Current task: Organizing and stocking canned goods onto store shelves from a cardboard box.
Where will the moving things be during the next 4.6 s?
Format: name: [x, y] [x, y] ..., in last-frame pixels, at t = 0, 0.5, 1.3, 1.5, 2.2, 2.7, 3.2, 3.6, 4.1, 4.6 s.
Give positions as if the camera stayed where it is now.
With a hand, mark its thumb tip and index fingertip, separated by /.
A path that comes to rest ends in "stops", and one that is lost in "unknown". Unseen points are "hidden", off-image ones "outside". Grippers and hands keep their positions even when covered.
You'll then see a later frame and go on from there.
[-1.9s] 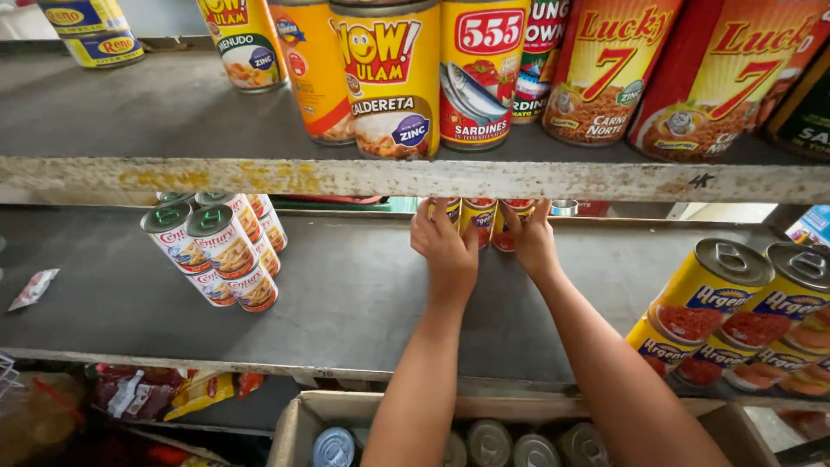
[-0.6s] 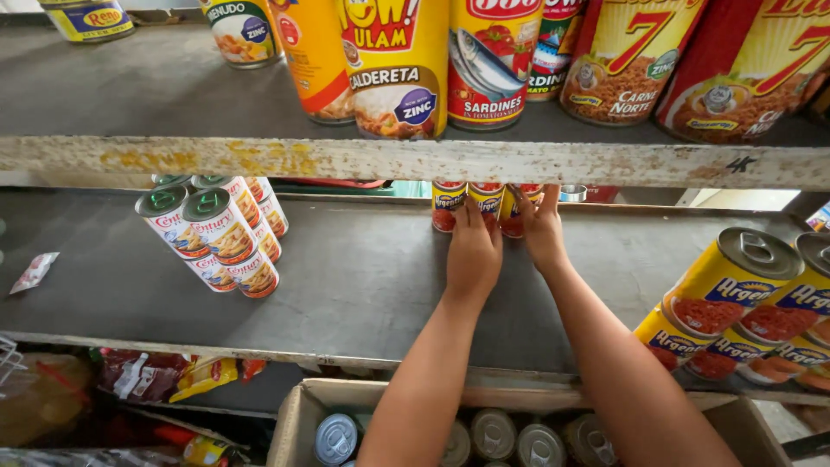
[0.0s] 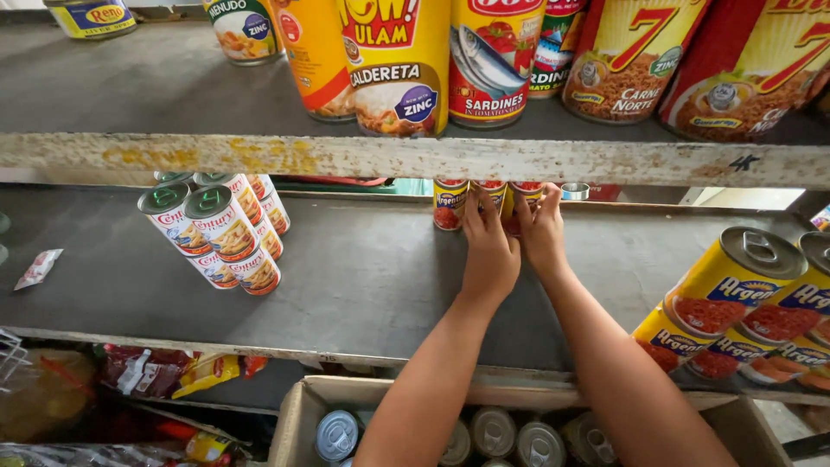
stack of two yellow Argentina corned beef cans: [449, 200] [449, 200] [449, 200] [449, 200] [449, 200] [451, 191] [457, 189] [455, 190] [453, 189] [452, 181]
left hand: [510, 234]/[482, 192] [507, 235]/[471, 202] [506, 239]/[473, 201] [505, 239]/[474, 203] [443, 203]/[419, 196] [453, 215]/[440, 208] [457, 214]/[446, 208] [466, 218]/[460, 210] [468, 218]/[459, 206] [470, 174]/[441, 167]
right hand: [519, 195]/[535, 187] [513, 207]/[533, 183] [517, 211]/[539, 194] [513, 209]/[537, 192] [521, 204]/[538, 189] [499, 233]/[498, 209] stops

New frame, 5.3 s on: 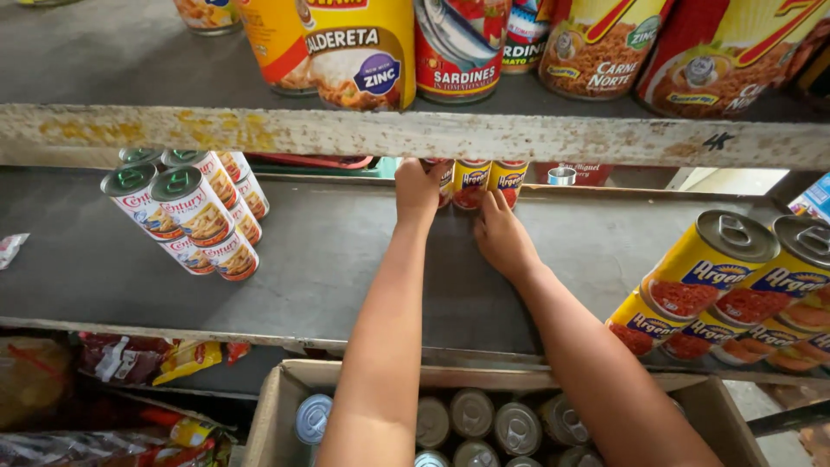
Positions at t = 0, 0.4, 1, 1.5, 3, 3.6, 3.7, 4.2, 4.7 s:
stack of two yellow Argentina corned beef cans: [677, 292] [677, 292] [677, 292] [678, 294] [565, 199] [541, 194] stops
left hand: [447, 160]/[434, 162] [492, 213]/[460, 182] [673, 320]/[642, 263] [684, 319]/[662, 276] [572, 212]/[558, 182] [545, 199]/[531, 182] [546, 199]/[529, 181] [540, 200]/[530, 182] [537, 202]/[527, 185]
right hand: [476, 220]/[478, 198] [472, 236]/[460, 205] [680, 445]/[669, 413] [712, 412]/[718, 404] [543, 227]/[573, 211] [548, 199]/[552, 185] [547, 199]/[552, 189] [540, 201]/[558, 188] [535, 199]/[545, 189]

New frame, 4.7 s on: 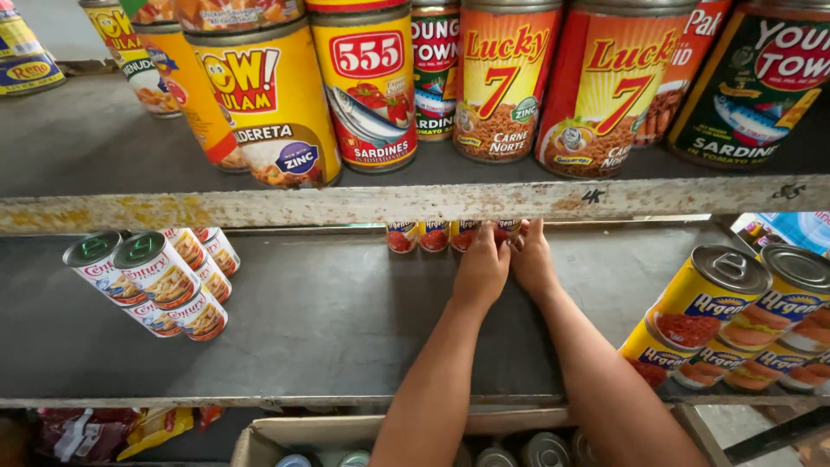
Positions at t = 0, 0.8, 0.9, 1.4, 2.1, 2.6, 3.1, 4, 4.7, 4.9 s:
stack of two yellow Argentina corned beef cans: [682, 322] [682, 322] [682, 322] [682, 322] [667, 310] [646, 307] [639, 319] [572, 228] [551, 233] [554, 234]
left hand: [506, 243]/[496, 226] [510, 244]/[499, 233] [509, 242]/[500, 229] [653, 303]/[634, 272] [692, 346]/[670, 308] [668, 340]/[644, 304] [657, 351]/[645, 314] [582, 238]/[570, 220] [557, 238]/[532, 219] [553, 239]/[536, 232]
right hand: [508, 239]/[517, 228] [509, 240]/[520, 221] [510, 237]/[522, 222] [628, 421]/[608, 369] [662, 394]/[662, 354] [614, 358]/[636, 329] [613, 369]/[646, 341] [578, 231]/[563, 237] [545, 245]/[564, 222] [546, 243]/[568, 222]

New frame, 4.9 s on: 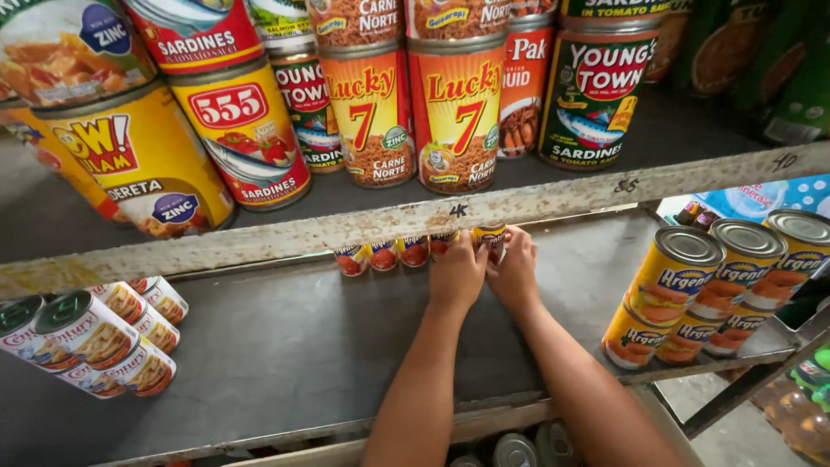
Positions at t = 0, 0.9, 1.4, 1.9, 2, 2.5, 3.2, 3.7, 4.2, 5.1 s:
stack of two yellow-orange Argentina meat loaf cans: [656, 301] [656, 301] [656, 301] [656, 301] [656, 301] [656, 301] [672, 315] [603, 288] [559, 245] [517, 233]
left hand: [488, 246]/[473, 241] [488, 252]/[473, 242] [494, 253]/[477, 242] [495, 255]/[477, 243] [495, 255]/[477, 242] [514, 238]/[504, 230] [680, 343]/[654, 301] [609, 309]/[594, 275] [565, 259]/[552, 229] [515, 261]/[513, 232]
right hand: [485, 251]/[502, 228] [478, 253]/[485, 228] [485, 253]/[492, 217] [489, 254]/[491, 219] [488, 254]/[491, 219] [532, 339]/[524, 298] [667, 397]/[678, 356] [589, 329]/[622, 316] [549, 280]/[564, 265] [516, 240]/[524, 220]

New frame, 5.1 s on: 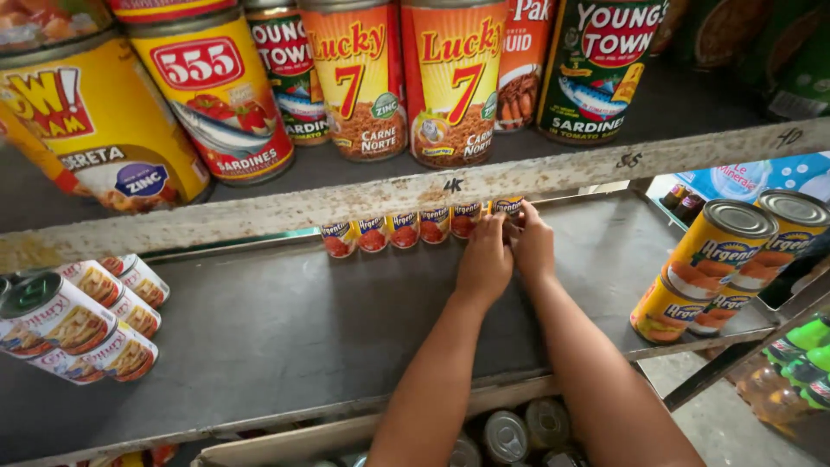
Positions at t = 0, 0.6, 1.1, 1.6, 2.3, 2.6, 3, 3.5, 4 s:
right hand: [506, 222]/[514, 201] [497, 221]/[516, 205] [500, 200]/[505, 195] [503, 198]/[513, 195] [506, 195]/[515, 192] [503, 199]/[510, 196] [515, 203]/[513, 203] [508, 204]/[500, 202] [544, 248]/[546, 212]

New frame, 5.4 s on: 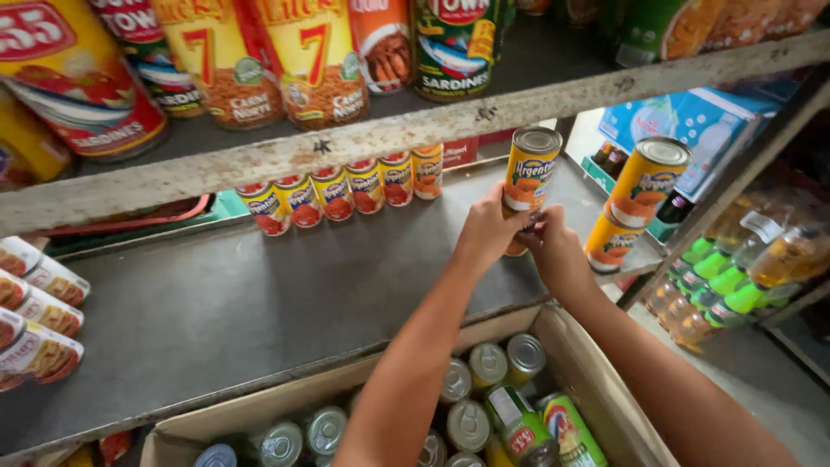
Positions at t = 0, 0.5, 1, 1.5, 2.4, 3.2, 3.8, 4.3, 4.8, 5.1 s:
stack of two yellow-orange Argentina meat loaf cans: [524, 196] [494, 183] [474, 167] [458, 172] [456, 175] [454, 171] [451, 177] [455, 183] [473, 167] [473, 167]
left hand: [531, 214]/[518, 193] [501, 195]/[485, 168] [477, 182]/[459, 162] [441, 204]/[435, 173] [441, 210]/[438, 182] [439, 214]/[432, 185] [441, 214]/[434, 189] [444, 211]/[440, 189] [538, 212]/[526, 181] [632, 237]/[601, 188]
right hand: [520, 232]/[539, 219] [487, 219]/[511, 178] [467, 187]/[488, 165] [449, 176]/[473, 156] [453, 187]/[466, 163] [450, 180]/[472, 152] [456, 157]/[462, 154] [454, 169]/[477, 151] [632, 252]/[682, 217] [617, 247]/[638, 230]

